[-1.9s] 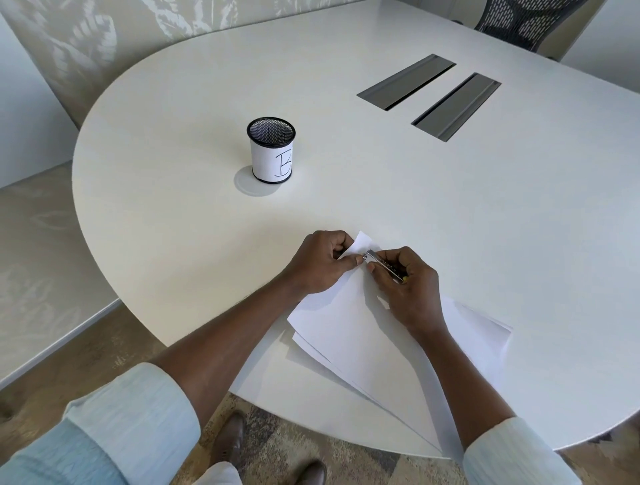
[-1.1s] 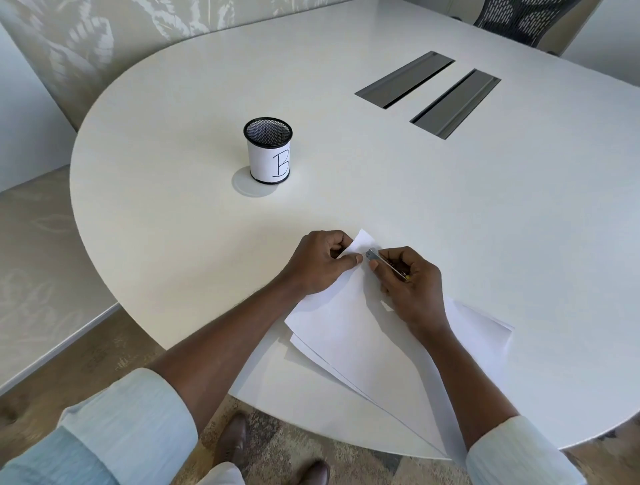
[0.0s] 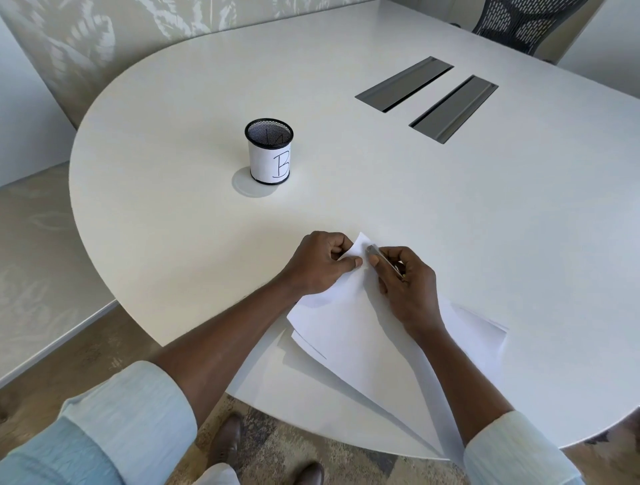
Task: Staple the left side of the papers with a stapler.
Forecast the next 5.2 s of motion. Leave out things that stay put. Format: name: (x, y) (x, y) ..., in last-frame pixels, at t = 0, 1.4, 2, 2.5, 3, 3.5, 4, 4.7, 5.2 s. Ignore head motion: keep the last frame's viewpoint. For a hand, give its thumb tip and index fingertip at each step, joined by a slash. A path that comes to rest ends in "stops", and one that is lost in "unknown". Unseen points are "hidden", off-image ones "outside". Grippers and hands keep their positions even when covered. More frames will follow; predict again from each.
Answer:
left hand: (356, 262)/(341, 265) (356, 259)/(344, 263) (355, 261)/(345, 264) (354, 260)/(341, 264) (356, 260)/(344, 263) (355, 259)/(343, 263) (354, 258)/(346, 262) (356, 246)/(348, 260) (354, 248)/(344, 261)

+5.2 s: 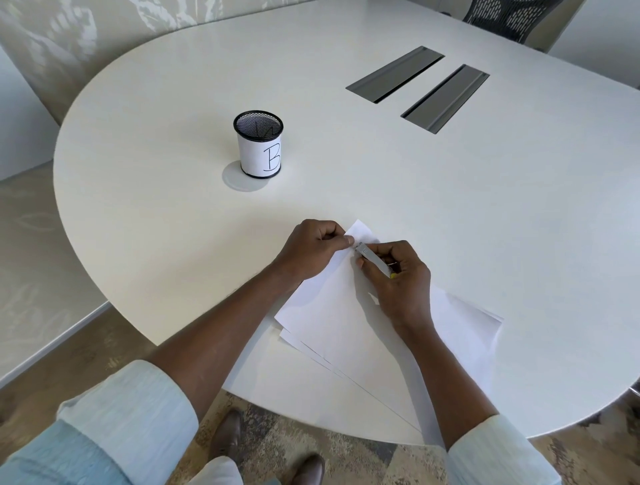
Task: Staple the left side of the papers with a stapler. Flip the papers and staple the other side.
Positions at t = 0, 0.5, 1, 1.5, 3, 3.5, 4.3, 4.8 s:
small silver and yellow stapler: (375, 260) (373, 261) (371, 261) (369, 262) (371, 265) (368, 266) (389, 253) (417, 255)
right hand: (364, 259)/(371, 256) (366, 264)/(369, 262) (364, 265)/(365, 261) (356, 263)/(361, 258) (362, 262)/(357, 246) (363, 265)/(355, 247) (381, 251)/(383, 235) (416, 265)/(401, 253)

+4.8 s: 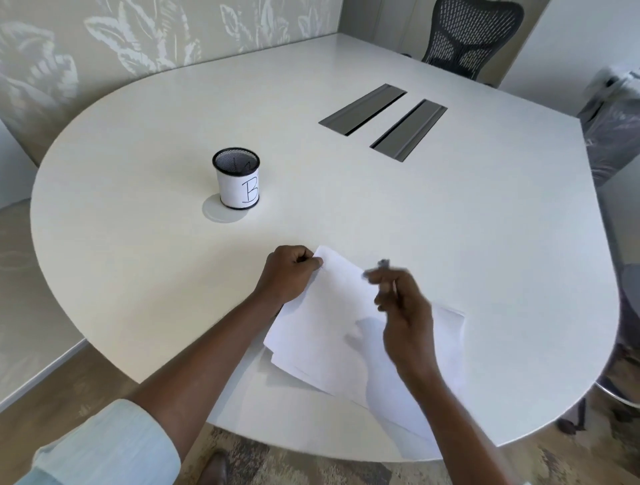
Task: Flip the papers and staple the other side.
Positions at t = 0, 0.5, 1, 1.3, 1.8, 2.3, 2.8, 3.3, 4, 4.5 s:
stack of printed white papers: (360, 345) (379, 301) (404, 281) (368, 310) (366, 334) (355, 340) (360, 339) stops
small silver and yellow stapler: (387, 275) (398, 315) hidden hidden hidden (357, 259) (349, 272) (345, 277) (341, 276) (342, 272)
left hand: (317, 263)/(304, 277) (321, 236)/(315, 245) (312, 124)/(336, 181) (330, 217)/(306, 234) (319, 252)/(322, 256) (326, 254)/(331, 261) (317, 251)/(319, 267) (320, 251)/(312, 273) (317, 254)/(306, 279) (320, 260)/(308, 284)
right hand: (387, 285)/(373, 274) (391, 334)/(374, 308) (472, 234)/(458, 218) (407, 276)/(407, 265) (407, 282)/(405, 281) (352, 252)/(359, 251) (338, 263)/(341, 269) (336, 274)/(339, 273) (332, 273)/(336, 271) (334, 267)/(343, 266)

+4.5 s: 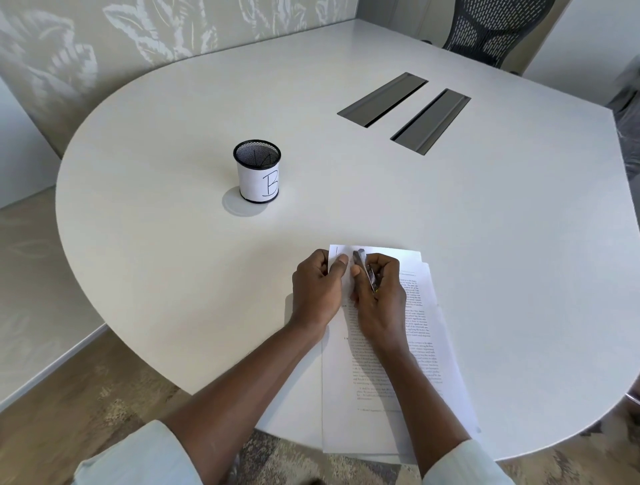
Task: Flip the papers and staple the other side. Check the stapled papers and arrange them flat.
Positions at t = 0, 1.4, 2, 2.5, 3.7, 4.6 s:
stack of printed white papers: (386, 342) (395, 345) (396, 346) (396, 346) (384, 353) (395, 358)
small silver and yellow stapler: (365, 270) (361, 281) (358, 281) (359, 280) (399, 268) (480, 298)
left hand: (342, 257)/(330, 281) (335, 261)/(337, 274) (334, 260)/(333, 276) (333, 260)/(332, 275) (329, 262)/(321, 285) (333, 266)/(320, 285)
right hand: (357, 265)/(366, 264) (351, 278)/(354, 276) (352, 279)/(357, 283) (350, 275)/(355, 269) (394, 257)/(398, 255) (472, 294)/(477, 298)

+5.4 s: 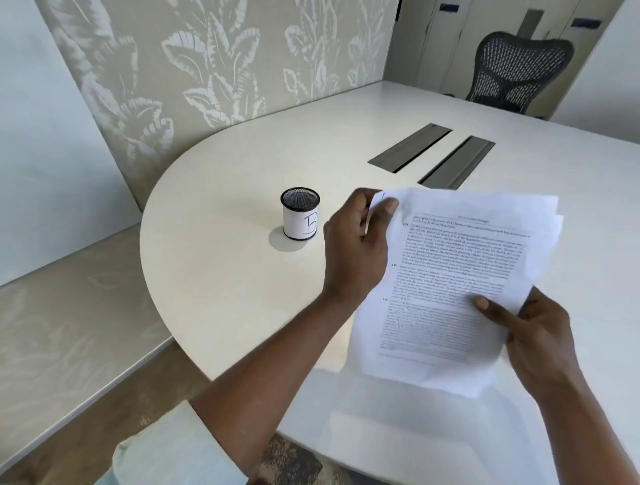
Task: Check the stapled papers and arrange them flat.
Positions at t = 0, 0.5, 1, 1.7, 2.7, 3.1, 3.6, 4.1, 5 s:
stack of printed white papers: (448, 288) (451, 262) (467, 242) (444, 262) (438, 257) (408, 304) (397, 326) (401, 328) (401, 330)
small silver and yellow stapler: hidden hidden hidden (530, 347) (530, 347) (530, 347) (521, 341) (514, 336) (402, 221)
left hand: (385, 200)/(380, 221) (400, 233)/(385, 221) (408, 227)/(412, 221) (396, 268)/(391, 260) (393, 280)/(391, 273) (367, 253)/(369, 259) (359, 275)/(351, 292) (363, 276)/(353, 290) (366, 278)/(353, 293)
right hand: (487, 303)/(486, 274) (480, 276)/(481, 259) (478, 279)/(482, 261) (437, 295)/(448, 283) (437, 297)/(443, 287) (421, 342)/(425, 330) (460, 321)/(473, 322) (502, 348)/(525, 342) (392, 237)/(395, 215)

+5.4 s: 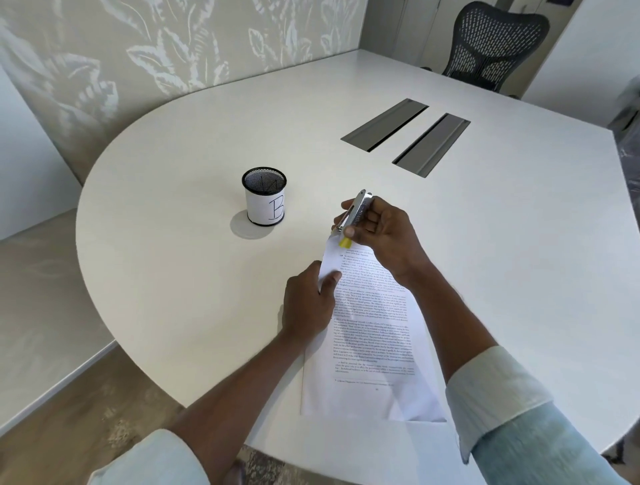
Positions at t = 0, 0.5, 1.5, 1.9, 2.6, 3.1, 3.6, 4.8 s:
stack of printed white papers: (369, 325) (370, 325) (371, 327) (371, 322) (370, 323) (371, 322) (379, 309) (372, 314)
small silver and yellow stapler: (353, 217) (358, 219) (360, 217) (448, 255) (486, 325) (495, 337) stops
left hand: (334, 270)/(321, 288) (335, 268)/(323, 285) (335, 269)/(323, 285) (336, 270)/(321, 287) (336, 270)/(322, 286) (337, 269)/(322, 286) (345, 255)/(333, 268) (360, 283)/(336, 246)
right hand: (346, 234)/(348, 213) (351, 237)/(353, 212) (350, 232)/(356, 211) (436, 256)/(452, 240) (470, 321)/(478, 321) (464, 324)/(486, 319) (428, 285)/(446, 274) (405, 304)/(410, 288)

